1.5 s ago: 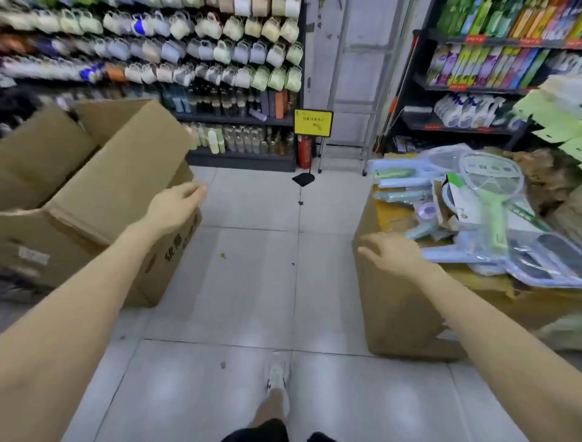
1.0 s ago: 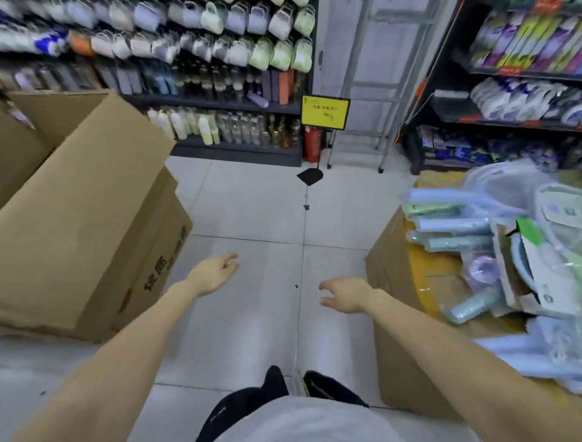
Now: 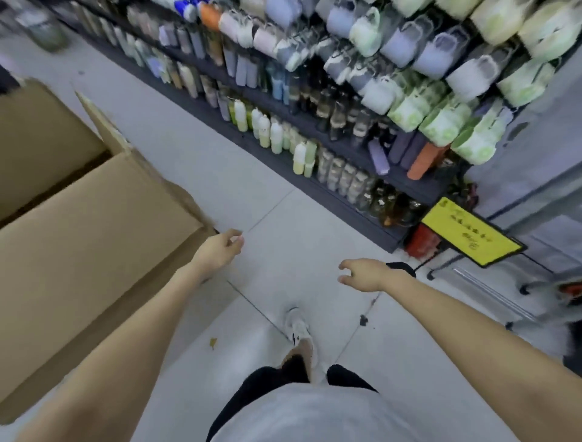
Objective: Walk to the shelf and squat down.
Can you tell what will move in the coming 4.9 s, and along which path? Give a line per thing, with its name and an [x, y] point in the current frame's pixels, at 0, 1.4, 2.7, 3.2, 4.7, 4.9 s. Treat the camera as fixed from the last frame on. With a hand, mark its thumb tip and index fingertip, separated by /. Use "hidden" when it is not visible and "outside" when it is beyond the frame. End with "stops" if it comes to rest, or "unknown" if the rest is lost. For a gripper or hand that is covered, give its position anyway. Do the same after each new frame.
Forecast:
left hand: [243, 236]/[240, 237] outside/[64, 3] outside outside outside outside
right hand: [337, 276]/[339, 263] [148, 30]/[150, 35] outside outside outside outside

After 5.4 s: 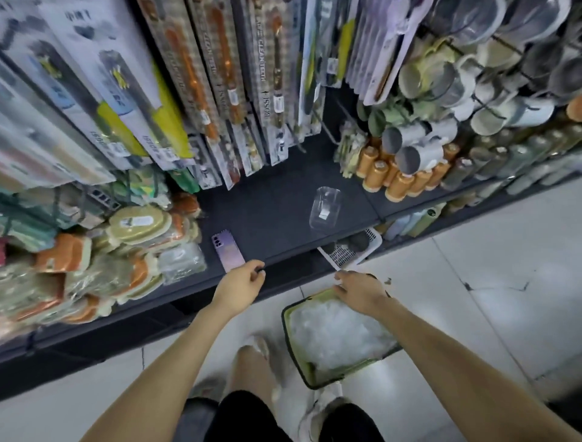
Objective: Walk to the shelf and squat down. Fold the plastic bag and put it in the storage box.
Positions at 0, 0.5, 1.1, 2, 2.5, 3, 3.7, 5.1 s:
clear plastic bag: hidden hidden [315, 317] [312, 317] [310, 288] [310, 268] [281, 258] [276, 222]
left hand: [262, 268]/[262, 261] [278, 232]/[280, 227] [311, 238]/[313, 233] [296, 252]/[299, 243] [295, 246]/[298, 240] [306, 253]/[312, 238] [290, 233]/[291, 229] [295, 232]/[288, 215]
right hand: [334, 283]/[338, 274] [330, 270]/[335, 266] [317, 311]/[332, 298] [334, 308]/[336, 310] [329, 273]/[329, 276] [319, 240]/[319, 241] [298, 227]/[301, 228] [310, 208]/[308, 213]

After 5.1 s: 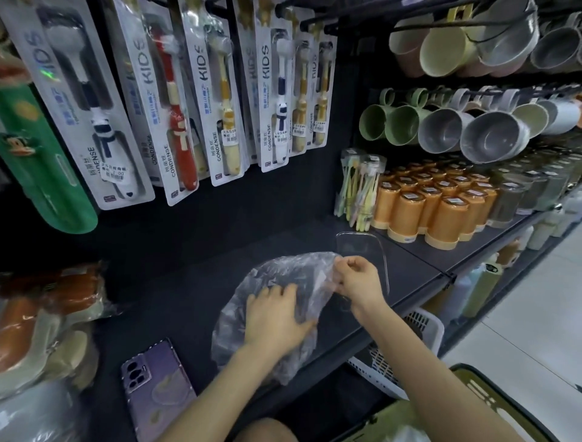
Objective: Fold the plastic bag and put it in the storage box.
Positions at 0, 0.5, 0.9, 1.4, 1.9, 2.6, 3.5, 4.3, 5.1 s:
clear plastic bag: [277, 296] [277, 292] [252, 313] [260, 316] [268, 321] [268, 297] [273, 301] [284, 298] [283, 296]
left hand: [318, 311]/[296, 283] [266, 294]/[253, 308] [212, 281]/[221, 283] [209, 275]/[221, 278] [317, 267]/[315, 254] [261, 229]/[276, 235] [212, 245]/[218, 250] [230, 317]/[221, 310] [208, 318]/[206, 316]
right hand: [336, 260]/[336, 268] [331, 244]/[335, 229] [316, 274]/[315, 281] [314, 285]/[315, 290] [312, 257]/[311, 230] [326, 265]/[321, 265] [344, 240]/[340, 231] [334, 315]/[330, 318] [360, 313]/[364, 310]

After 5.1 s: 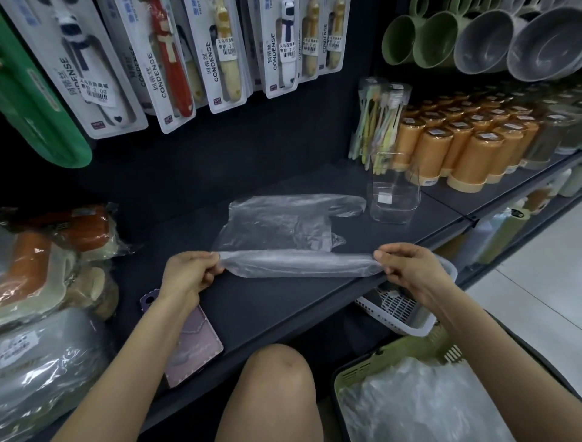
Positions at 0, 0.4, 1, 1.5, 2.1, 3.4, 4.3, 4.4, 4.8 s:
clear plastic bag: [293, 237] [286, 233] [292, 236] [285, 251] [272, 259] [280, 257] [281, 247] [284, 252] [295, 234]
left hand: [218, 259]/[216, 256] [226, 267]/[215, 247] [243, 276]/[251, 263] [228, 196]/[229, 210] [222, 200]/[217, 198] [248, 213]/[239, 196] [261, 251]/[264, 246] [253, 236]/[266, 249] [254, 239]/[253, 238]
right hand: [372, 255]/[377, 252] [365, 234]/[366, 225] [327, 258]/[328, 268] [307, 189]/[309, 188] [313, 200]/[315, 203] [297, 209]/[302, 195] [302, 263]/[304, 269] [311, 248]/[312, 258] [312, 217]/[321, 237]

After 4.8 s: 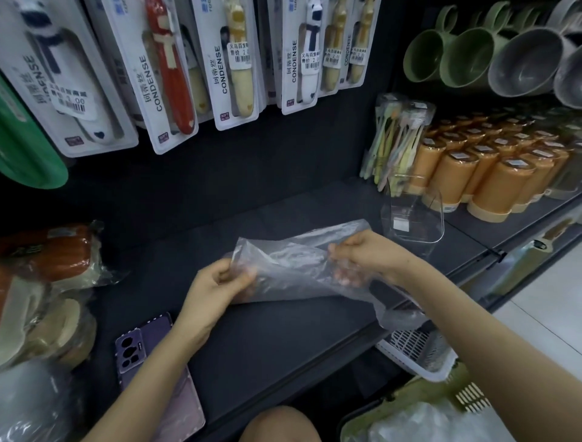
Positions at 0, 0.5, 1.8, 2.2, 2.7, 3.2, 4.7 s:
clear plastic bag: [305, 266] [299, 277] [291, 281] [301, 287] [309, 291] [310, 298] [307, 291]
left hand: [257, 271]/[256, 270] [238, 269]/[246, 277] [221, 286]/[229, 278] [232, 267]/[229, 255] [287, 302]/[269, 258] [280, 303]/[271, 261] [257, 290]/[252, 310]
right hand: [325, 248]/[334, 270] [362, 294]/[366, 305] [353, 260]/[362, 268] [362, 274]/[374, 284] [357, 230]/[364, 221] [341, 290]/[344, 256] [330, 279]/[334, 286]

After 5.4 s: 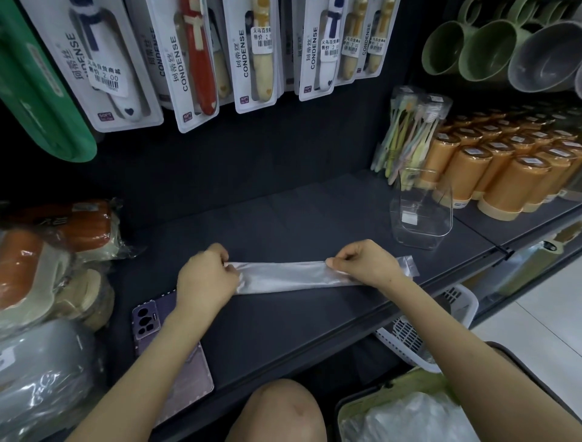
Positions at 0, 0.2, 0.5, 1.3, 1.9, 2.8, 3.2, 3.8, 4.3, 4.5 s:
clear plastic bag: [305, 275] [309, 274] [311, 275] [318, 274] [333, 285] [307, 252] [309, 262] [326, 273] [341, 276] [341, 273]
left hand: [222, 267]/[225, 262] [267, 266]/[270, 253] [286, 271]/[279, 247] [300, 277]/[285, 246] [314, 281]/[315, 270] [312, 257]/[317, 251] [312, 261]/[309, 244] [290, 225]/[285, 217] [327, 281]/[330, 252] [330, 281]/[330, 251]
right hand: [324, 258]/[333, 269] [323, 256]/[331, 267] [324, 255]/[330, 265] [361, 266]/[357, 248] [369, 296]/[385, 305] [319, 258]/[323, 272] [326, 269]/[330, 278] [351, 281]/[352, 286] [359, 266]/[359, 266] [348, 274]/[360, 257]

